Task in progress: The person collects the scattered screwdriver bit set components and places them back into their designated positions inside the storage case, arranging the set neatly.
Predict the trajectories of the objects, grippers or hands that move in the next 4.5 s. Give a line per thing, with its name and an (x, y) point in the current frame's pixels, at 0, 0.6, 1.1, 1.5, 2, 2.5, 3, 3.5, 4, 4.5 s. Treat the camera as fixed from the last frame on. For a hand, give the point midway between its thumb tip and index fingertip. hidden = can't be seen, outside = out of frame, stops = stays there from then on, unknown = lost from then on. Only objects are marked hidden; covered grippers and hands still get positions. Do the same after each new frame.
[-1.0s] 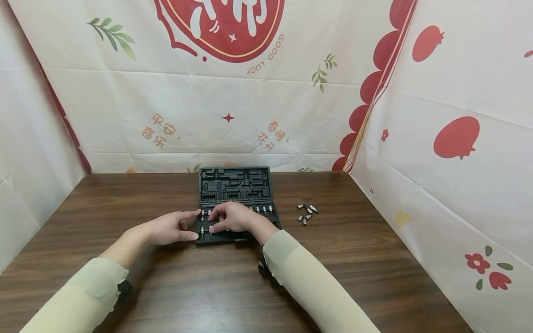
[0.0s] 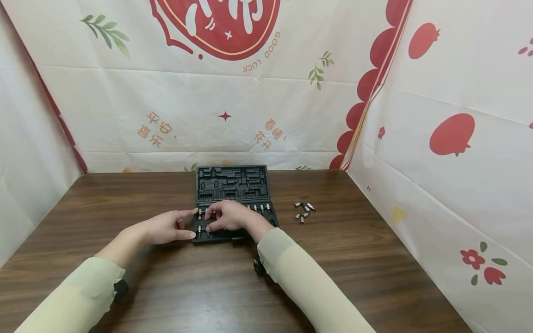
silver socket bit: (310, 206) (310, 206) (310, 206) (310, 206) (310, 206) (310, 206) (310, 207) (312, 205) (314, 200) (298, 196)
right hand: (215, 225) (215, 224) (218, 216) (248, 198) (296, 193) (319, 200) (318, 205) (320, 206) (322, 200) (305, 196)

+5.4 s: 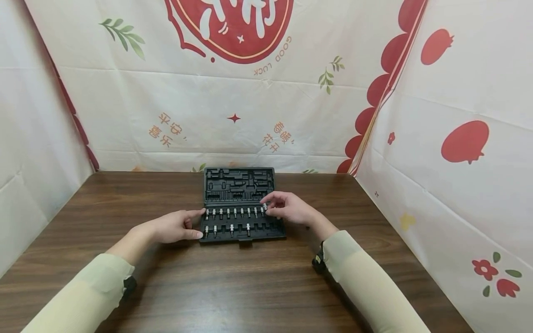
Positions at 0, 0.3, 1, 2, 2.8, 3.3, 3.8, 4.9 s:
silver socket bit: (265, 207) (253, 209) (233, 213) (225, 223) (224, 228) stops
right hand: (272, 208) (260, 209) (240, 215) (232, 225) stops

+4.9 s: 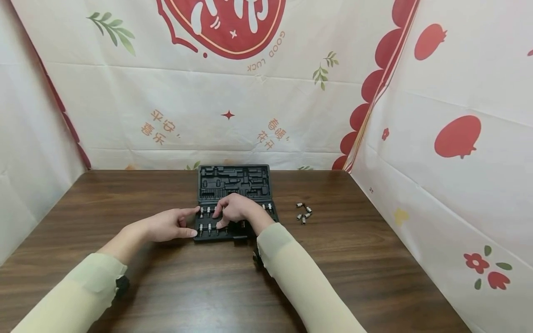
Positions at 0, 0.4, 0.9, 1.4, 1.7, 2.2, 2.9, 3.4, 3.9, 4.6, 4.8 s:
right hand: (224, 222) (223, 222) (224, 222) (224, 223) (224, 223) (234, 213) (285, 201) (311, 202) (320, 209) (324, 211) (325, 211)

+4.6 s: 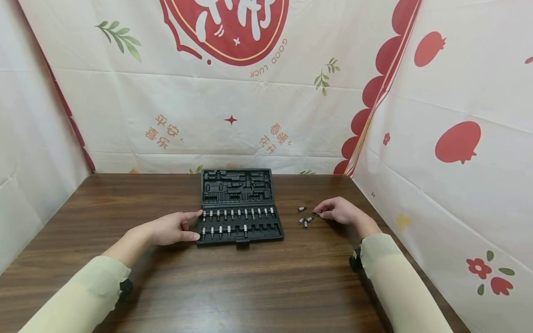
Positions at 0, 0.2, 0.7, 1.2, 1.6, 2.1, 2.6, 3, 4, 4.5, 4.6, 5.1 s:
silver socket bit: (316, 214) (318, 214) (312, 204) (292, 204) (281, 207) (266, 209) (252, 211) (243, 216) (236, 226) stops
right hand: (326, 214) (327, 215) (320, 205) (299, 203) (288, 207) (274, 208) (260, 212) (251, 216) (244, 227) (246, 228) (245, 228) (243, 224)

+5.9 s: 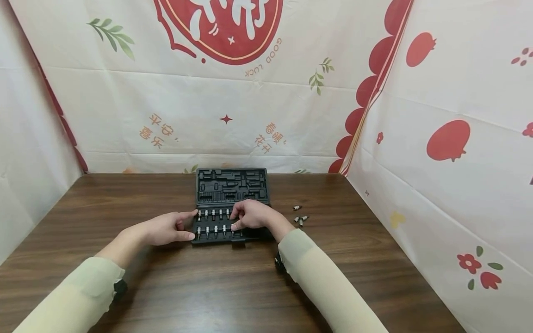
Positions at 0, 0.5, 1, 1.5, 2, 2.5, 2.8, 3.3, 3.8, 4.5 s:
right hand: (239, 224) (240, 224) (239, 224) (239, 224) (246, 214) (277, 205) (293, 205) (309, 212) (313, 219) (315, 216)

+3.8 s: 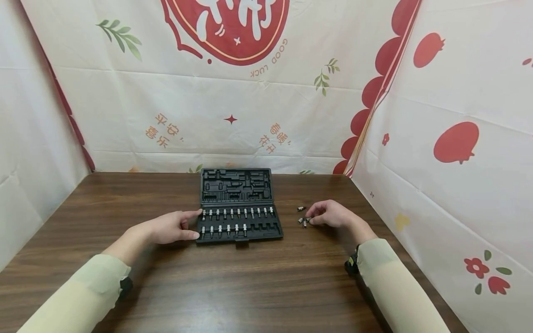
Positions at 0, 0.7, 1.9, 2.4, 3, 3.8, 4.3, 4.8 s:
silver socket bit: (309, 219) (311, 217) (284, 209) (271, 216) (259, 220) (253, 225) stops
right hand: (317, 220) (319, 217) (290, 209) (278, 216) (267, 221) (260, 226) stops

